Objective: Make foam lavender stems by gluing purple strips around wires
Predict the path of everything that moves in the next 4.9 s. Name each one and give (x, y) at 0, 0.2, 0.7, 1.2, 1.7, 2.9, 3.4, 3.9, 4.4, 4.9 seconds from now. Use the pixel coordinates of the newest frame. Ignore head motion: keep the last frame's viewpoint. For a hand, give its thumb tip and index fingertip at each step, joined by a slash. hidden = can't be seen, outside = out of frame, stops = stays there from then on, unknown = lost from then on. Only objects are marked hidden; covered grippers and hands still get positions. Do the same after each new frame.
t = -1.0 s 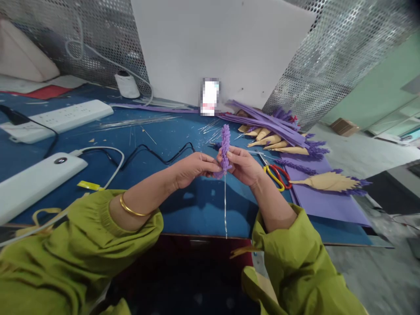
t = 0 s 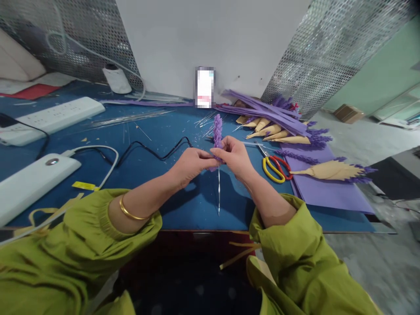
purple foam lavender stem on wire: (218, 142) (217, 141) (214, 137) (222, 135) (223, 136) (213, 137) (224, 132) (224, 134) (223, 135) (224, 131)
left hand: (222, 163)/(219, 166) (221, 163)/(218, 167) (221, 153)/(217, 160) (221, 156)/(222, 159) (219, 163)/(218, 166) (218, 158)/(217, 160) stops
right hand: (211, 150)/(222, 150) (210, 149)/(221, 150) (218, 145)/(217, 144) (218, 149)/(217, 144) (218, 153)/(217, 148) (213, 150)/(217, 149) (219, 152)/(222, 148) (219, 153)/(222, 148) (215, 155)/(221, 149) (215, 149)/(225, 145)

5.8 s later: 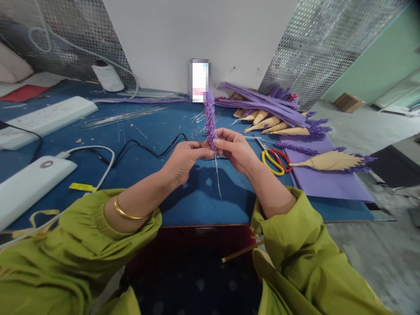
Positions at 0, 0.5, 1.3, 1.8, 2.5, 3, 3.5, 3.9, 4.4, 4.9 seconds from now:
purple foam lavender stem on wire: (211, 124) (216, 122) (214, 122) (218, 124) (222, 123) (224, 122) (225, 123) (222, 121) (221, 120) (218, 122)
left hand: (217, 153)/(215, 154) (216, 154)/(214, 156) (217, 153)/(217, 158) (220, 154)/(220, 156) (220, 151)/(220, 157) (215, 151)/(214, 159) (216, 149)/(217, 156) (218, 151)/(215, 161) (215, 144)/(220, 156) (219, 150)/(219, 160)
right hand: (212, 142)/(213, 140) (209, 145)/(219, 140) (211, 138)/(211, 139) (212, 140)/(216, 140) (217, 137)/(210, 135) (210, 141)/(212, 138) (214, 136)/(210, 131) (211, 139)/(212, 137) (215, 135)/(213, 135) (214, 135)/(209, 134)

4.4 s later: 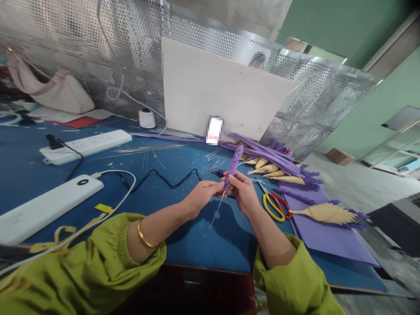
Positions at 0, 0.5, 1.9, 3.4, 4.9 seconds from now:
purple foam lavender stem on wire: (234, 165) (231, 167) (238, 166) (237, 162) (204, 156)
left hand: (227, 183)/(229, 194) (230, 189)/(229, 198) (230, 184)/(231, 191) (230, 189)/(228, 192) (211, 161)/(212, 161)
right hand: (228, 176)/(226, 175) (227, 176)/(222, 174) (231, 175)/(226, 174) (229, 174)/(229, 182) (205, 199)/(207, 203)

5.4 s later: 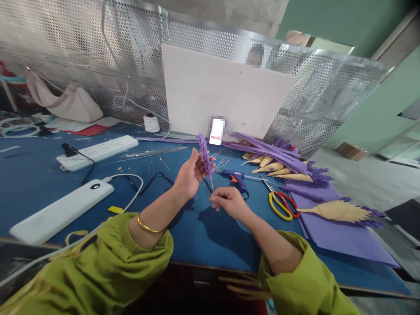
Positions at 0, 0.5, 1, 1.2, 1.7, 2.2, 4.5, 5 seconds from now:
purple foam lavender stem on wire: (205, 157) (195, 163) (192, 177) (190, 177) (238, 139) (303, 178) (306, 187) (306, 187)
left hand: (199, 147)/(209, 154) (185, 142)/(201, 148) (182, 140)/(185, 151) (179, 141)/(180, 154) (193, 146)/(206, 153) (217, 171)/(220, 174) (177, 141)/(172, 140) (172, 141)/(173, 144)
right hand: (210, 199)/(211, 203) (204, 208)/(207, 212) (203, 216)/(205, 219) (205, 215)/(206, 219) (231, 176)/(226, 179) (283, 166)/(280, 168) unknown

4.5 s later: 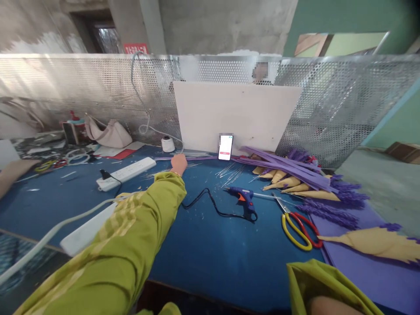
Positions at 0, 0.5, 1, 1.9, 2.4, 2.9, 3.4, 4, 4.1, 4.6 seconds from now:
purple foam strip: (196, 158) (192, 159) (192, 141) (221, 220) (232, 241) (194, 234) (195, 240) stops
left hand: (189, 159)/(185, 158) (184, 160)/(185, 161) (181, 146)/(185, 147) (225, 227)/(227, 227) (209, 196)/(214, 196) (197, 190)/(204, 189) (206, 194)/(210, 195) (209, 196)/(214, 198) stops

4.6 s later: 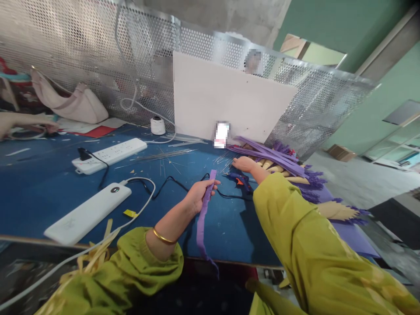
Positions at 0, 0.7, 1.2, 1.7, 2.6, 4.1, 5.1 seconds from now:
purple foam strip: (201, 220) (200, 222) (210, 225) (208, 219) (210, 225) (212, 228) (213, 223)
thin metal wire: hidden (270, 178) (271, 222) (261, 232) stops
blue hot glue gun: (241, 180) (241, 180) (241, 180) (245, 182) (260, 172) (250, 177) (248, 183)
left hand: (215, 181)/(219, 183) (213, 180)/(217, 181) (219, 175)/(224, 176) (227, 172)/(226, 173) (233, 177)/(232, 177) (240, 185)/(239, 186) (229, 173)/(229, 170)
right hand: (237, 164)/(236, 165) (265, 174)/(261, 171) (270, 220)/(264, 219) (247, 179)/(252, 187) (249, 176)/(251, 176) (241, 180)/(242, 182) (240, 186)/(244, 192)

